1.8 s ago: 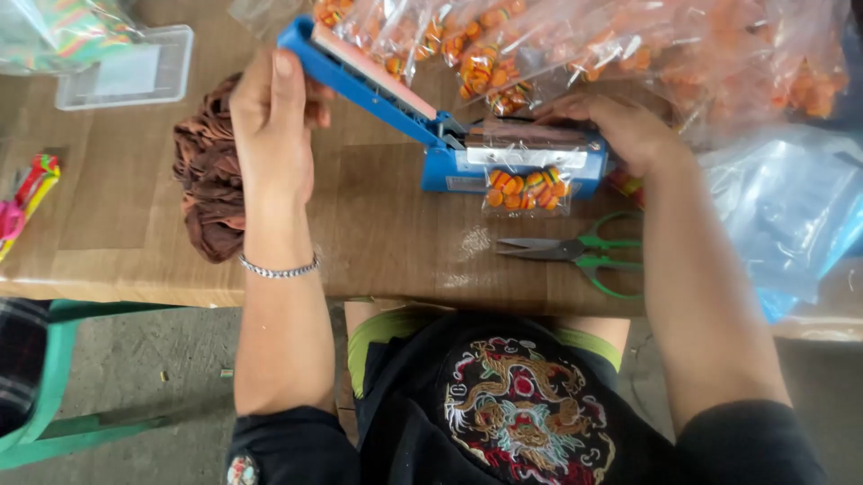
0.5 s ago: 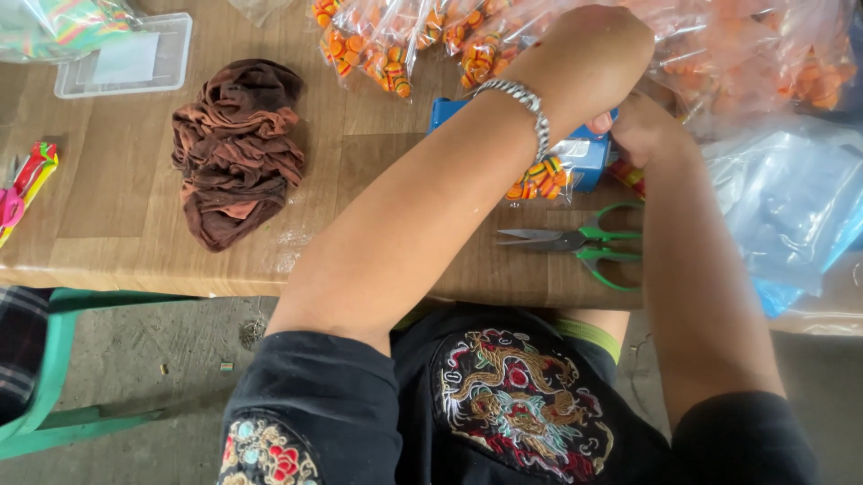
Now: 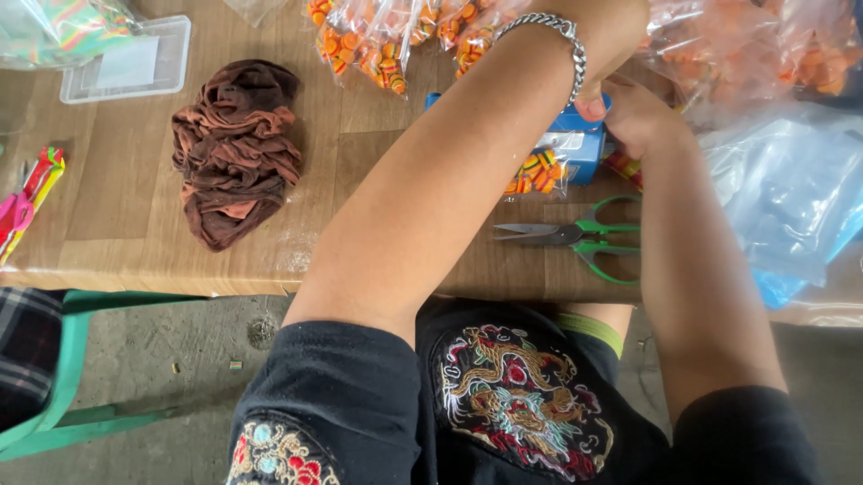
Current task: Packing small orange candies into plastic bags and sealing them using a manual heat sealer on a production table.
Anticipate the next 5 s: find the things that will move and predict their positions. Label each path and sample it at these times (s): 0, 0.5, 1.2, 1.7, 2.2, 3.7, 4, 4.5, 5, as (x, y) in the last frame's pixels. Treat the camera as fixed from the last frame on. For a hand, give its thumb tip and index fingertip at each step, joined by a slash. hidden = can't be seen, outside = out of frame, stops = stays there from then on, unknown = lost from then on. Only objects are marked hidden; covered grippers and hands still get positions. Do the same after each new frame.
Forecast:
blue heat sealer with hinged lever: (526, 110) (534, 114) (545, 120) (510, 80) (350, 89) (336, 87) stops
small clear bag of orange candies: (537, 172) (537, 175) (526, 177) (525, 172) (525, 171) (508, 163) (510, 164) (511, 164) (495, 138)
right hand: (582, 97)/(580, 92) (578, 89)/(579, 84) (576, 98)/(580, 87) (570, 100)/(536, 104) (572, 97)/(551, 106) (519, 65)/(515, 47) (511, 74)/(513, 65) (525, 71)/(526, 64) (523, 82)/(525, 73)

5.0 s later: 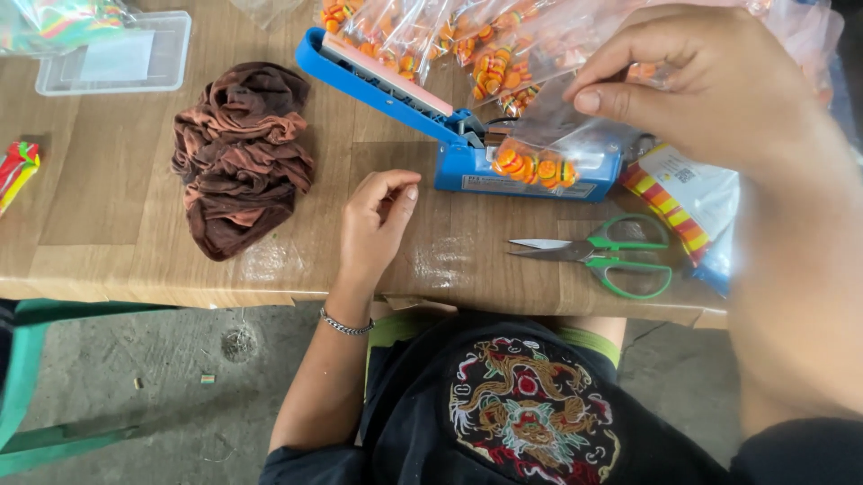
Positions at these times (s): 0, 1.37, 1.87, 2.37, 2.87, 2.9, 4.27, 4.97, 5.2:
small clear bag of orange candies: (495, 67) (495, 67) (495, 67) (543, 57) (534, 75) (535, 69) (545, 180) stops
right hand: (576, 99)/(578, 89) (767, 281)/(754, 260) (703, 269)/(694, 266) (648, 276)/(634, 276) (659, 278)/(645, 276) (664, 277)/(649, 275) (580, 122)/(585, 131) (570, 116)/(571, 127) (569, 116)/(565, 121)

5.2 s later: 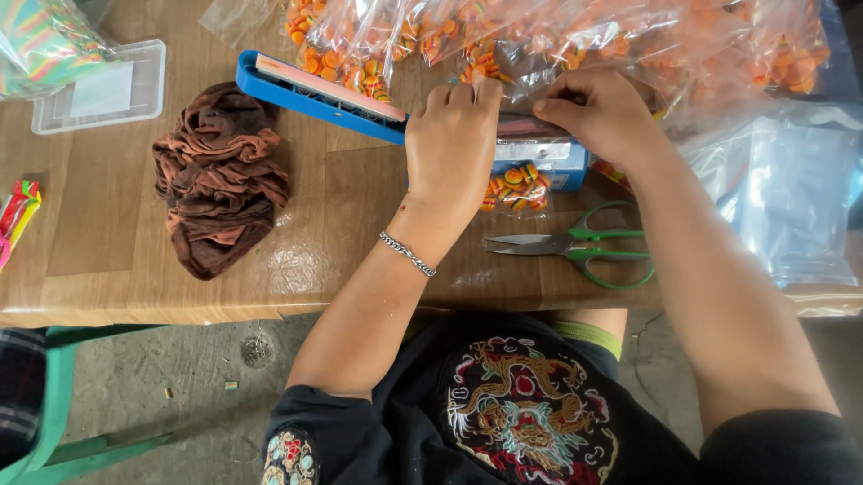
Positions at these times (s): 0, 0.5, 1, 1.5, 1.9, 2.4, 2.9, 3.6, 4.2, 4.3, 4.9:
blue heat sealer with hinged lever: (328, 98) (328, 98) (328, 98) (328, 98) (328, 98) (329, 103) (410, 70) (489, 128) (478, 128) stops
small clear bag of orange candies: (516, 178) (515, 175) (512, 177) (508, 181) (508, 179) (509, 177) (512, 178) (527, 194) (538, 205) stops
left hand: (461, 112)/(479, 87) (458, 121)/(482, 114) (460, 113)/(476, 136) (456, 112)/(472, 137) (421, 83)/(448, 61) (281, 95)/(236, 48) (387, 32)/(377, 2) (524, 118)/(549, 129) (563, 105)/(541, 99) (565, 108)/(537, 96) (583, 123)/(533, 103)
right hand: (537, 107)/(534, 113) (538, 108)/(544, 116) (544, 110)/(528, 82) (566, 103)/(523, 117) (576, 92)/(524, 110) (566, 99)/(524, 109) (567, 107)/(519, 115) (564, 100)/(554, 117) stops

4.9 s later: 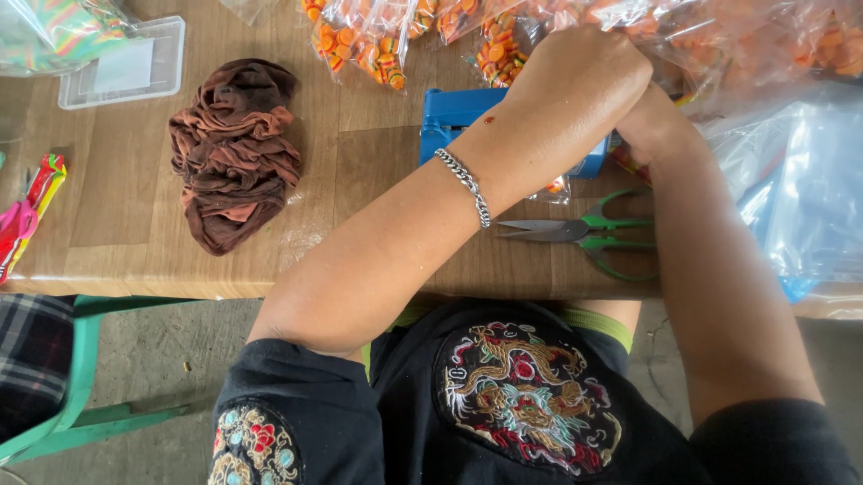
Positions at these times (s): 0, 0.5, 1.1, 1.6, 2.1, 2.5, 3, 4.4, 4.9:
blue heat sealer with hinged lever: (494, 105) (493, 105) (501, 112) (418, 46) (335, 74) (324, 80) stops
small clear bag of orange candies: (554, 187) (552, 186) (546, 185) (525, 163) (526, 162) (526, 161) (526, 155) (522, 144) (528, 291)
left hand: (604, 102)/(551, 80) (596, 96)/(566, 75) (572, 83)/(588, 95) (392, 3)/outside (293, 100)/(283, 67) (366, 157)/(363, 131) (377, 163)/(379, 140) (386, 168)/(394, 155) (517, 312)/(536, 270)
right hand: (584, 75)/(576, 98) (584, 74)/(577, 97) (581, 74)/(578, 97) (591, 84)/(547, 91) (574, 78)/(534, 91) (565, 68)/(538, 79) (537, 68)/(530, 73) (567, 77)/(562, 68) (623, 271)/(595, 246)

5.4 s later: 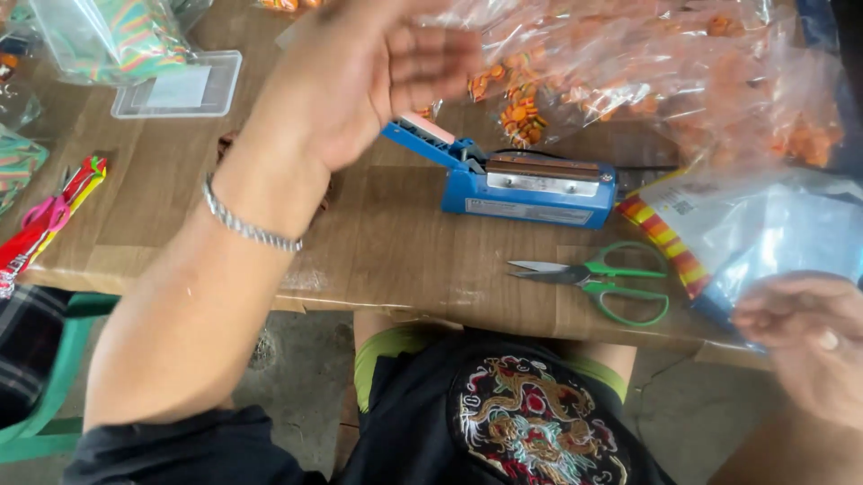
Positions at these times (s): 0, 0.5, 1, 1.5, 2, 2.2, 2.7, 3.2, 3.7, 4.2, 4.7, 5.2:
small clear bag of orange candies: (525, 113) (525, 113) (539, 107) (664, 97) (554, 253) (563, 239) (548, 217) (544, 206) stops
left hand: outside/(468, 20) (495, 263)/(502, 256) (461, 229)/(469, 229) (464, 229)/(470, 224) (545, 218)/(554, 204) (537, 224)/(545, 220) (515, 165)/(517, 176) (486, 137)/(505, 152) (483, 141)/(506, 156) (488, 128)/(509, 148) (497, 127)/(512, 147) (496, 131)/(510, 143)
right hand: (808, 331)/(774, 282) (636, 157)/(632, 127) (608, 83)/(615, 116) (709, 46)/(715, 52) (611, 232)/(608, 218) (617, 252)/(615, 235) (603, 166)/(605, 169) (596, 135)/(600, 143) (590, 136)/(593, 145) (586, 143)/(590, 151) (587, 145)/(585, 149) (582, 146)/(558, 149)

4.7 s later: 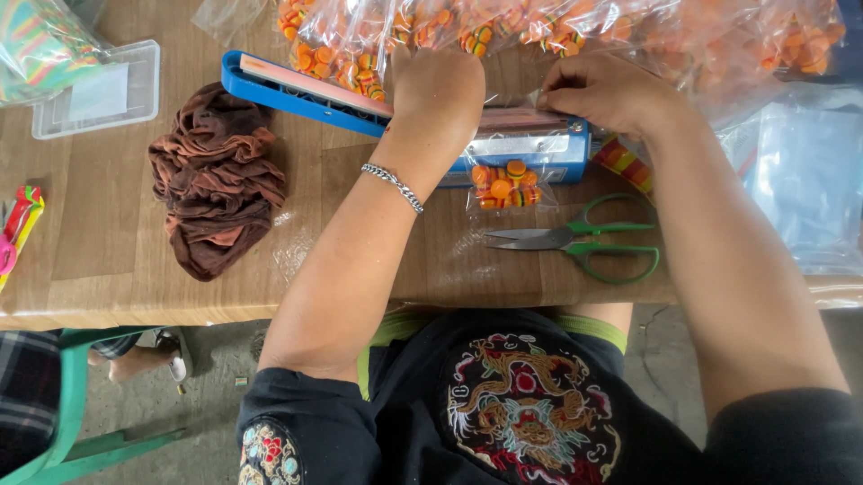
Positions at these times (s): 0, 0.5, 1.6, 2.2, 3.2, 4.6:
blue heat sealer with hinged lever: (313, 97) (313, 97) (423, 73) (490, 123) (496, 118) (474, 83)
small clear bag of orange candies: (507, 175) (508, 176) (506, 177) (514, 194) (511, 186) (509, 180)
left hand: (442, 96)/(461, 117) (442, 100)/(459, 112) (413, 33)/(414, 18) (535, 97)/(528, 110) (537, 70)/(502, 45) (493, 56)/(463, 52)
right hand: (544, 101)/(543, 104) (536, 104)/(511, 112) (537, 107)/(511, 109) (528, 101)/(520, 96) (528, 98)/(520, 89) (544, 109)/(514, 109)

